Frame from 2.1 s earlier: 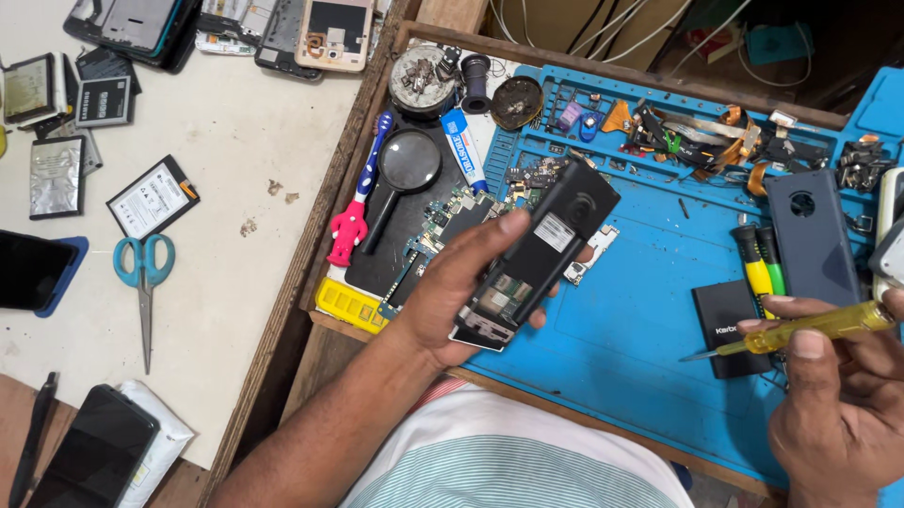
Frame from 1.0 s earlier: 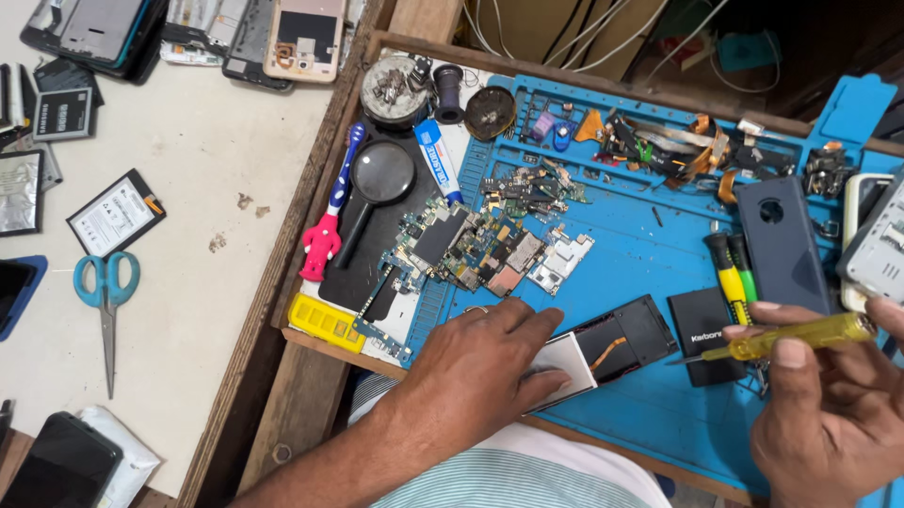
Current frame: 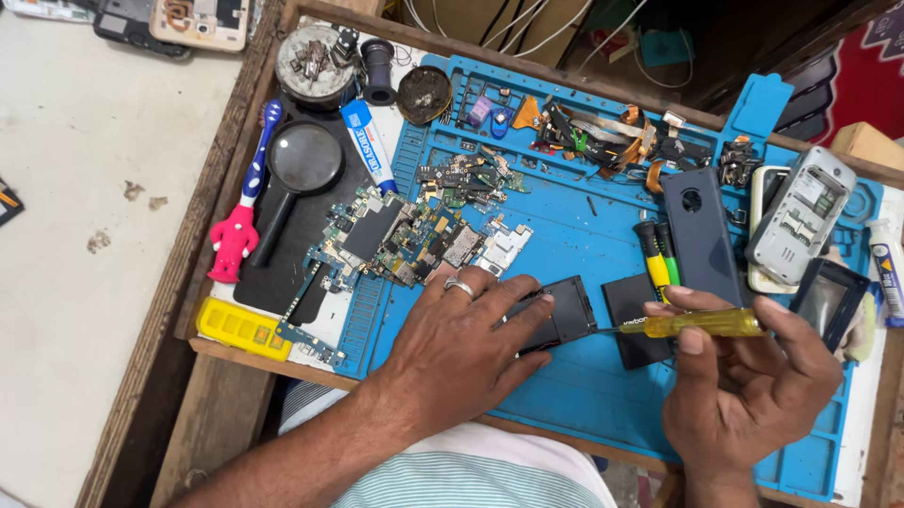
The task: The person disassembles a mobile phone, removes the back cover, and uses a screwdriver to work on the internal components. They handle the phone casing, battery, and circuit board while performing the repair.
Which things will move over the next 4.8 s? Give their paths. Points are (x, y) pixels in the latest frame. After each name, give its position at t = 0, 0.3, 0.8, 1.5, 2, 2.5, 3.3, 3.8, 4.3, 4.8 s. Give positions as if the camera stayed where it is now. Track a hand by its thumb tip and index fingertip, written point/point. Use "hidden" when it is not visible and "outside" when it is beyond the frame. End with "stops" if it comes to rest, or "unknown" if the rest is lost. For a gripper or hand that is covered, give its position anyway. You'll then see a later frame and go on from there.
black smartphone without back cover: (531, 322) (533, 320) (551, 327) hidden hidden hidden hidden hidden (470, 326) (470, 326)
translucent yellow screwdriver: (686, 325) (746, 329) (736, 334) stops
yellow and black precision screwdriver: (657, 268) (657, 268) (657, 268) (656, 258) (691, 259) (688, 291) (694, 265) (746, 263) (761, 266) (718, 274)
left hand: (541, 363)/(544, 303) (540, 359)/(542, 302) (554, 362)/(551, 296) (612, 360)/(624, 345) (647, 333)/(674, 300) (681, 373)/(703, 323) (643, 337)/(642, 310) (633, 361)/(641, 296) (639, 335)/(628, 327) (641, 346)/(622, 319)
right hand: (695, 330)/(762, 319) (760, 321)/(825, 308) (678, 314)/(702, 291) (668, 272)/(688, 264) (754, 268)/(721, 250) (727, 319)/(737, 284) (717, 289)/(733, 257) (753, 293)/(863, 232) (751, 277)/(861, 251) (704, 286)/(819, 263)

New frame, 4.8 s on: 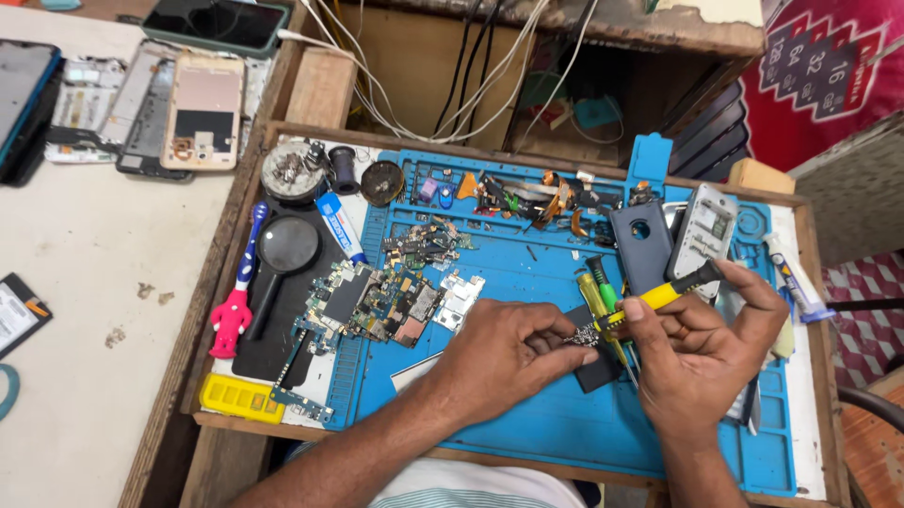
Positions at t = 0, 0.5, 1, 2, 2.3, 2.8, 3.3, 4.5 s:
black smartphone without back cover: (441, 361) (441, 361) (454, 353) (480, 337) (476, 344) (473, 346) (474, 349) (486, 351)
yellow and black precision screwdriver: (658, 296) (657, 299) (642, 306) (613, 301) (592, 303) (579, 303) (569, 304) (628, 286)
left hand: (589, 361)/(574, 341) (575, 354)/(584, 313) (570, 350)/(578, 323) (501, 383)/(513, 309) (502, 393)/(508, 286) (499, 395)/(510, 294) (502, 395)/(511, 293) (538, 358)/(529, 333)
right hand: (636, 304)/(720, 274) (645, 301)/(730, 272) (623, 313)/(696, 281) (602, 319)/(659, 281) (586, 313)/(628, 288) (567, 319)/(626, 286) (555, 317)/(611, 281) (603, 303)/(666, 261)

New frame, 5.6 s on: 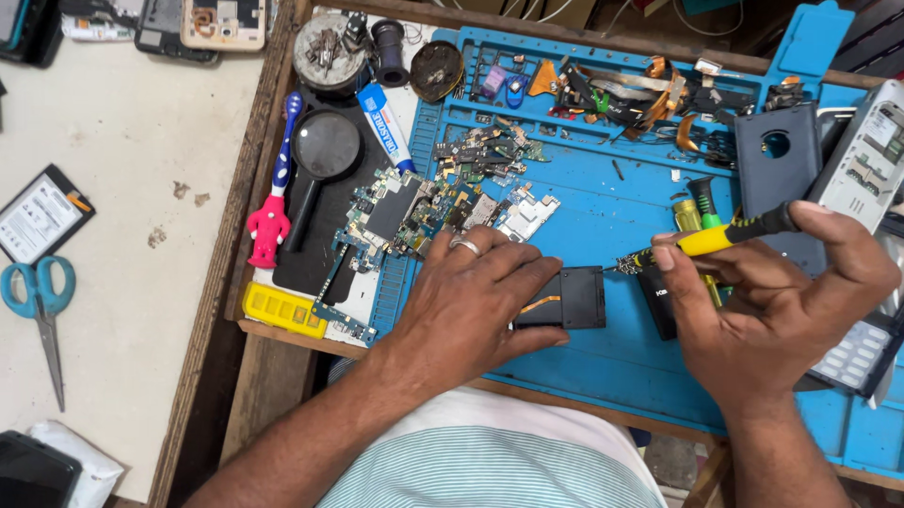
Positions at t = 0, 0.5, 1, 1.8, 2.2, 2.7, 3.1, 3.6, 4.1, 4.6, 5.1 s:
yellow and black precision screwdriver: (703, 241) (681, 244) (663, 250) (662, 244) (656, 249) (646, 253) (644, 259) (641, 250) (647, 242) (661, 240) (649, 243)
right hand: (673, 254)/(717, 254) (658, 254)/(758, 230) (634, 260)/(733, 234) (631, 259)/(731, 223) (624, 267)/(721, 224) (622, 264)/(705, 226) (622, 269)/(709, 239) (614, 271)/(691, 228) (604, 265)/(699, 207) (617, 259)/(725, 203) (615, 265)/(700, 201)

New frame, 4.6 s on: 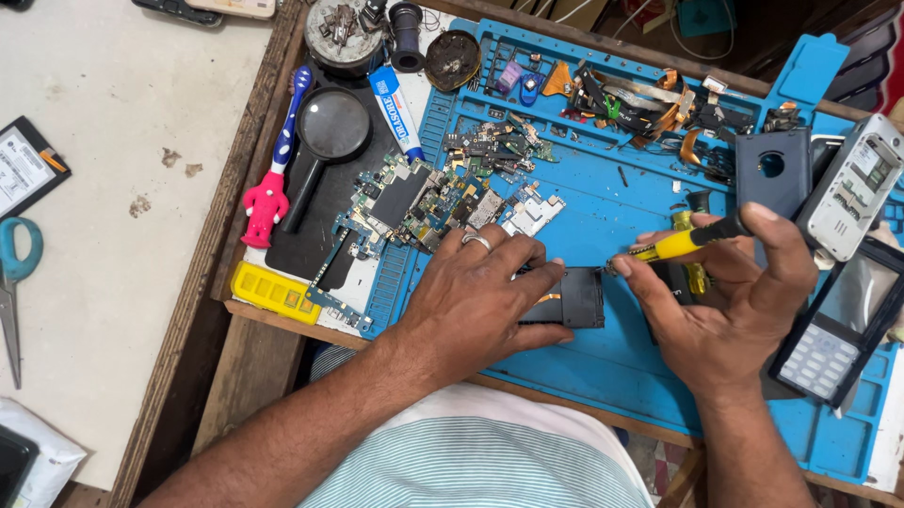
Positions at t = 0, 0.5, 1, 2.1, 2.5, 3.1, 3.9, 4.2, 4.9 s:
yellow and black precision screwdriver: (675, 244) (666, 246) (678, 241) (677, 238) (718, 229) (684, 233) (669, 244) (675, 244) (679, 240)
right hand: (627, 261)/(744, 210) (626, 267)/(725, 206) (626, 262)/(739, 206) (639, 267)/(743, 202) (661, 261)/(784, 193) (640, 265)/(737, 185) (625, 269)/(735, 212) (638, 273)/(741, 210) (639, 271)/(745, 204)

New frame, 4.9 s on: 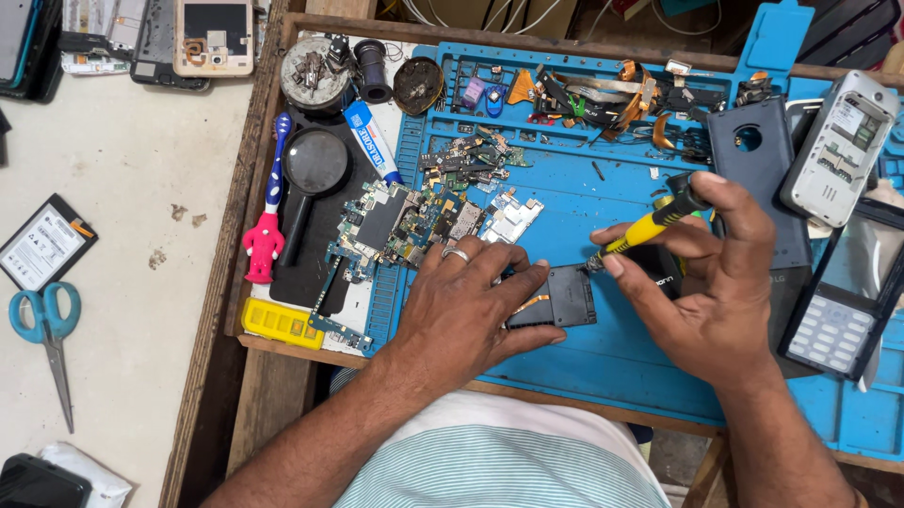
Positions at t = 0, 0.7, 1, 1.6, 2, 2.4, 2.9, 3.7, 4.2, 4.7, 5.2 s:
right hand: (615, 264)/(698, 187) (615, 265)/(696, 192) (629, 260)/(724, 179) (617, 264)/(702, 189) (604, 264)/(693, 190) (612, 259)/(698, 188) (626, 250)/(711, 175) (627, 245)/(715, 182) (627, 248)/(712, 182) (610, 265)/(687, 193) (604, 265)/(686, 194)

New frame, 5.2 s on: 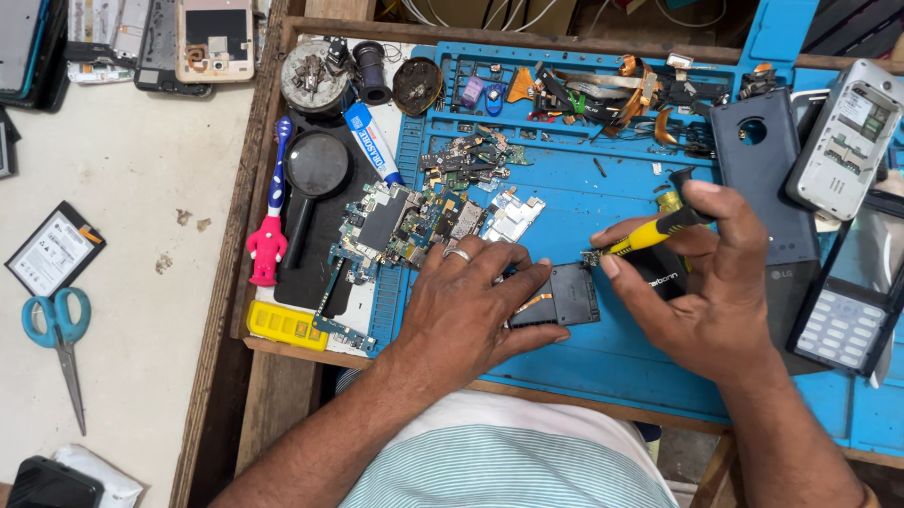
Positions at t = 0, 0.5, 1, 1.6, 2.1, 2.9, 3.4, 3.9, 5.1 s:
yellow and black precision screwdriver: (646, 236) (651, 233) (653, 231) (676, 221) (661, 225) (646, 243) (652, 230) (645, 232) (655, 229)
right hand: (609, 264)/(690, 190) (610, 256)/(704, 186) (616, 257)/(699, 181) (630, 250)/(730, 171) (623, 254)/(712, 170) (607, 269)/(691, 199) (609, 255)/(691, 185) (613, 265)/(685, 191) (621, 262)/(694, 181)

